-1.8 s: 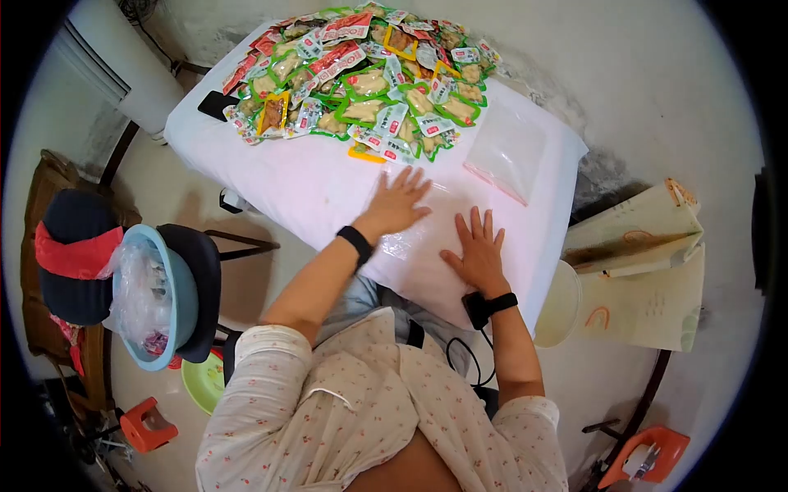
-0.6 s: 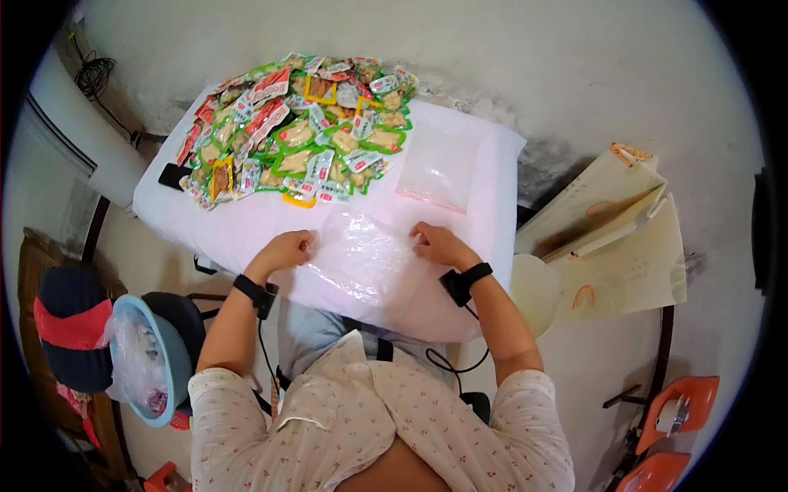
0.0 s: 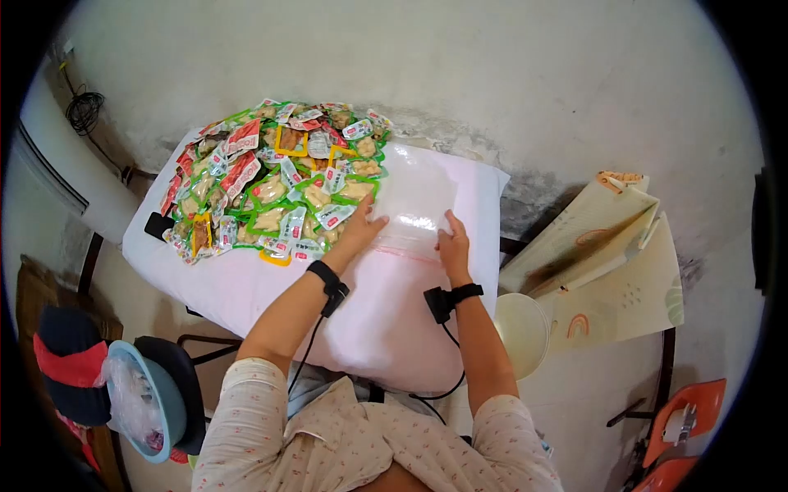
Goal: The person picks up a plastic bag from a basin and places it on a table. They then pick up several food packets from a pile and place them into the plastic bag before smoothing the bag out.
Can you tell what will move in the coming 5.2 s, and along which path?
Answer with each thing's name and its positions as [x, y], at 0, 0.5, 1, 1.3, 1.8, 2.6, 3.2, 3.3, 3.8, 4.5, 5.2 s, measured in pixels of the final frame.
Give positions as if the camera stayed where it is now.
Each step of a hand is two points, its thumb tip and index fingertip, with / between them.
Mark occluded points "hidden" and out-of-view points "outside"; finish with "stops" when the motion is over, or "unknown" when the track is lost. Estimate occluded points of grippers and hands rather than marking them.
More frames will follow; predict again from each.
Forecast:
clear plastic zip bag: hidden hidden hidden hidden hidden hidden hidden hidden [128, 410] [122, 380] [343, 307]
left hand: [382, 216]/[367, 187] [403, 243]/[407, 219] [409, 262]/[413, 235] unknown
right hand: [440, 229]/[446, 209] [433, 241]/[443, 223] [407, 195]/[403, 173] [443, 169]/[458, 166] [438, 214]/[460, 193] [415, 223]/[428, 195] [363, 285]/[365, 251] [353, 301]/[350, 268] [354, 299]/[349, 266] [340, 300]/[339, 270] [388, 293]/[391, 289]

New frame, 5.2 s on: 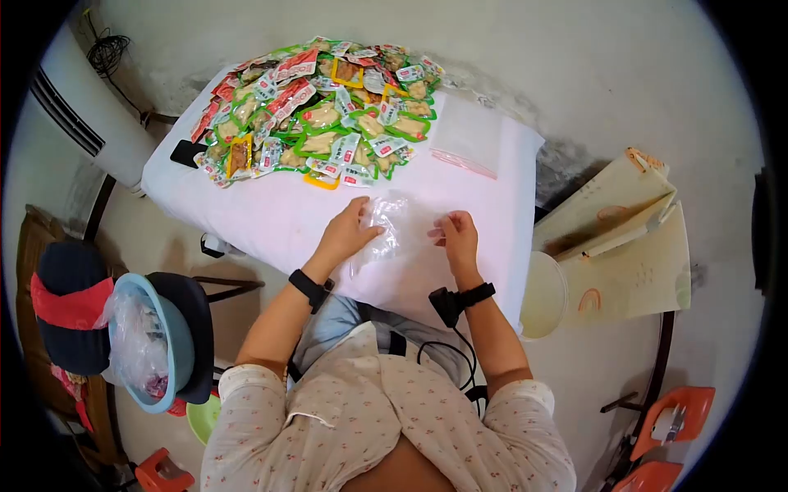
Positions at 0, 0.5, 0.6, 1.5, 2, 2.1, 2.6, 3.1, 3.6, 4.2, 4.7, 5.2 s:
clear plastic zip bag: [396, 230] [415, 234] [412, 227] [414, 242] [429, 241] [429, 239] [422, 242] [426, 236] [425, 240] [431, 232] [420, 237] [426, 245]
left hand: [379, 225]/[367, 197] [379, 217]/[386, 210] [372, 230]/[382, 226] [398, 251]/[406, 224] [402, 263]/[401, 231] [404, 258]/[400, 231] [420, 178]/[415, 184] [412, 167]/[410, 168] [424, 231]/[428, 201] unknown
right hand: [443, 219]/[445, 216] [442, 209]/[447, 213] [453, 204]/[455, 212] [465, 191]/[468, 199] [475, 228]/[479, 222] [474, 226]/[479, 220] [469, 217]/[472, 206] [476, 211]/[477, 207] [456, 224]/[463, 197] [434, 214]/[436, 187] [454, 203]/[460, 177] [451, 246]/[456, 215]

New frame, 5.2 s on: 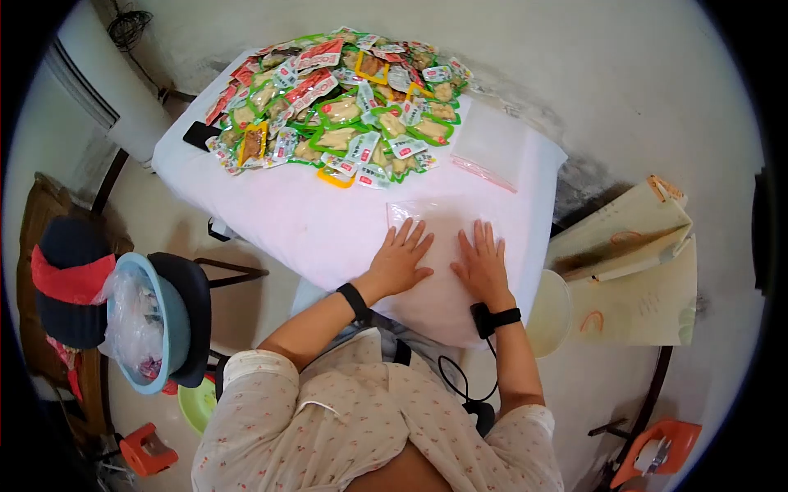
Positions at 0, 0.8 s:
right hand: [462, 259]/[472, 227] [473, 242]/[490, 214]

